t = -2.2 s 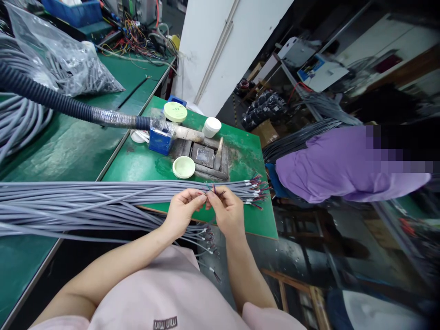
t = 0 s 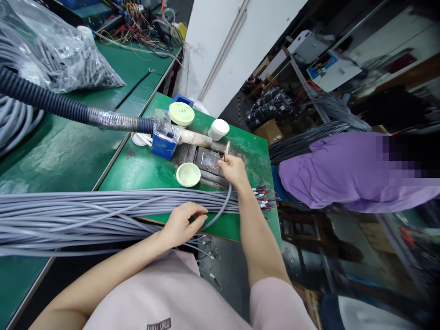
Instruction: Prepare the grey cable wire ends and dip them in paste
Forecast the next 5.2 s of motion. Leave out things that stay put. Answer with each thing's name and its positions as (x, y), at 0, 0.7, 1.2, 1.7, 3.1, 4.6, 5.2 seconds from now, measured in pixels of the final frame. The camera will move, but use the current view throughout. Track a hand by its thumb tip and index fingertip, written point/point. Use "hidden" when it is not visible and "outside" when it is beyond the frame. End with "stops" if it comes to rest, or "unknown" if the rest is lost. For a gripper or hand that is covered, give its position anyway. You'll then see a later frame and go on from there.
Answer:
grey cable with coloured wire ends: (224, 205) (240, 258) (247, 275) (236, 279) (227, 273) (224, 253) (228, 259)
left hand: (205, 216)/(209, 214) (201, 225)/(202, 220) (207, 234)/(208, 230) (225, 241)/(222, 236) (213, 234)/(214, 231) (214, 232)/(210, 232) (222, 232)/(217, 231)
right hand: (219, 162)/(218, 166) (226, 218)/(223, 186) (238, 234)/(232, 197) (226, 246)/(222, 206) (216, 239)/(213, 204) (210, 254)/(211, 210) (226, 232)/(222, 225)

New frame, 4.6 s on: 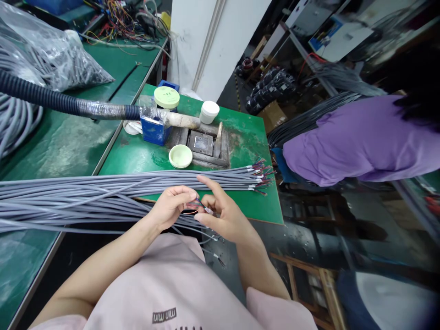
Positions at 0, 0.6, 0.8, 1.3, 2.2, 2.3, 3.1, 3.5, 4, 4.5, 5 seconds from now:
grey cable with coloured wire ends: (209, 213) (213, 217) (211, 214) (206, 207) (204, 193) (203, 192) (208, 187) (209, 184) (208, 183) (216, 186) (229, 201)
left hand: (198, 194)/(196, 197) (204, 192)/(202, 195) (201, 190)/(200, 189) (197, 184)/(196, 183) (164, 186)/(167, 181) (165, 187)/(168, 183) (166, 185)/(167, 184) stops
right hand: (197, 215)/(195, 177) (211, 196)/(207, 191) (209, 191)/(207, 192) (202, 181)/(202, 185) (181, 151)/(190, 156) (179, 151)/(187, 157) (193, 143)/(201, 149) (209, 140)/(213, 146) (206, 141)/(210, 146) (215, 142)/(220, 151) (230, 164)/(232, 173)

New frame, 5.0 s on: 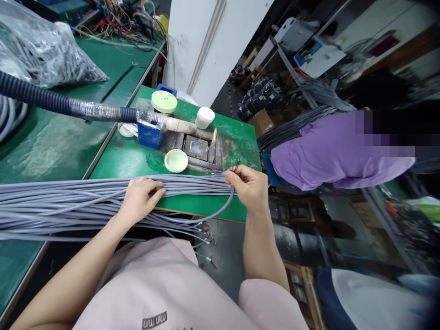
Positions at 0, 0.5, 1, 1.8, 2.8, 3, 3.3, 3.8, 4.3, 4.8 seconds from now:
grey cable with coloured wire ends: (224, 207) (213, 200) (203, 194) (215, 192) hidden hidden hidden hidden hidden hidden
grey cable with coloured wire ends: hidden hidden hidden hidden (236, 211) (202, 226) (195, 231) (193, 227) (191, 225) (190, 223)
left hand: (164, 190)/(163, 188) (165, 189)/(164, 188) (164, 188)/(164, 187) (164, 188)/(164, 187) (195, 234)/(196, 223) (197, 218)/(198, 213) (196, 213)/(188, 220) (188, 208)/(186, 208) (182, 204)/(181, 203) (181, 200)/(182, 199)
right hand: (226, 171)/(227, 180) (219, 153)/(225, 163) (204, 146)/(207, 151) (221, 150)/(224, 156) (231, 212)/(219, 212) (201, 233)/(190, 236) (193, 231)/(188, 235) (190, 226)/(186, 232) (186, 225)/(183, 229) (187, 223)/(182, 228)

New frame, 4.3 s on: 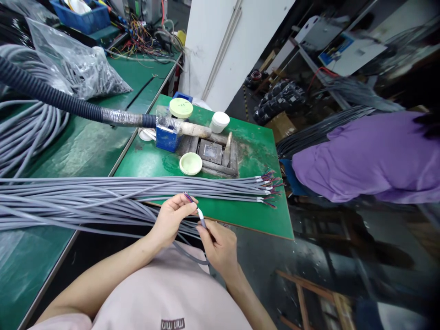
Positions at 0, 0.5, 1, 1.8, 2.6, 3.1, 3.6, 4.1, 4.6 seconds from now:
grey cable with coloured wire ends: (205, 226) (205, 225) (203, 222) (205, 260) (208, 216) (205, 218) (208, 212) (218, 203) (218, 201)
left hand: (197, 204)/(196, 204) (196, 200)/(196, 200) (194, 199)/(196, 200) (194, 203)/(193, 201) (199, 202)/(196, 204) (202, 200)/(198, 204) (201, 190)/(201, 193) (172, 192)/(174, 186) (172, 192)/(173, 188)
right hand: (200, 227)/(197, 231) (201, 224)/(196, 229) (201, 224)/(195, 227) (203, 215)/(193, 199) (203, 217)/(199, 206) (208, 207)/(201, 204) (207, 189)/(203, 188) (194, 158)/(196, 164) (196, 158)/(197, 162)

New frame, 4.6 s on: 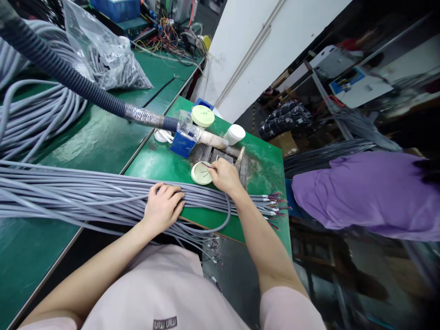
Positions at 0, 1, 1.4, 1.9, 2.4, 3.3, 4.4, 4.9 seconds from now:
grey cable with coloured wire ends: (228, 216) (229, 205) (230, 205) (231, 204) (241, 239) (218, 226) (218, 234) (265, 217)
right hand: (211, 168)/(210, 172) (233, 162)/(232, 164) (235, 161)/(234, 164) (235, 161)/(234, 165) (232, 190)/(231, 198) (216, 216)/(210, 229) (226, 211)/(215, 204) (244, 180)/(236, 173)

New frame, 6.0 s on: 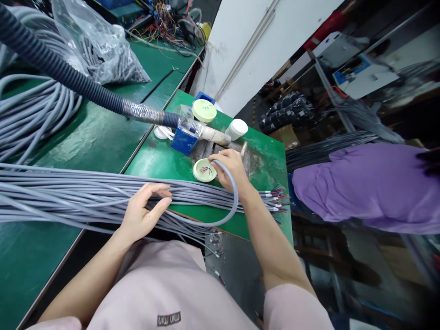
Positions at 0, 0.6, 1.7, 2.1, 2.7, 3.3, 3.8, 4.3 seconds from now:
grey cable with coloured wire ends: (235, 202) (252, 190) (257, 188) (234, 252) (227, 244) (224, 247) (224, 250) (233, 261)
left hand: (168, 200)/(169, 188) (176, 193)/(179, 186) (179, 192)/(180, 188) (222, 200)/(228, 213) (226, 233)/(224, 237) (221, 229)/(216, 230) (217, 228)/(210, 228) (226, 234)/(216, 237)
right hand: (211, 162)/(207, 160) (250, 152)/(245, 151) (252, 155)/(247, 152) (232, 226)/(220, 219) (222, 244)/(223, 259) (219, 246)/(214, 251) (217, 249)/(213, 256) (222, 231)/(221, 240)

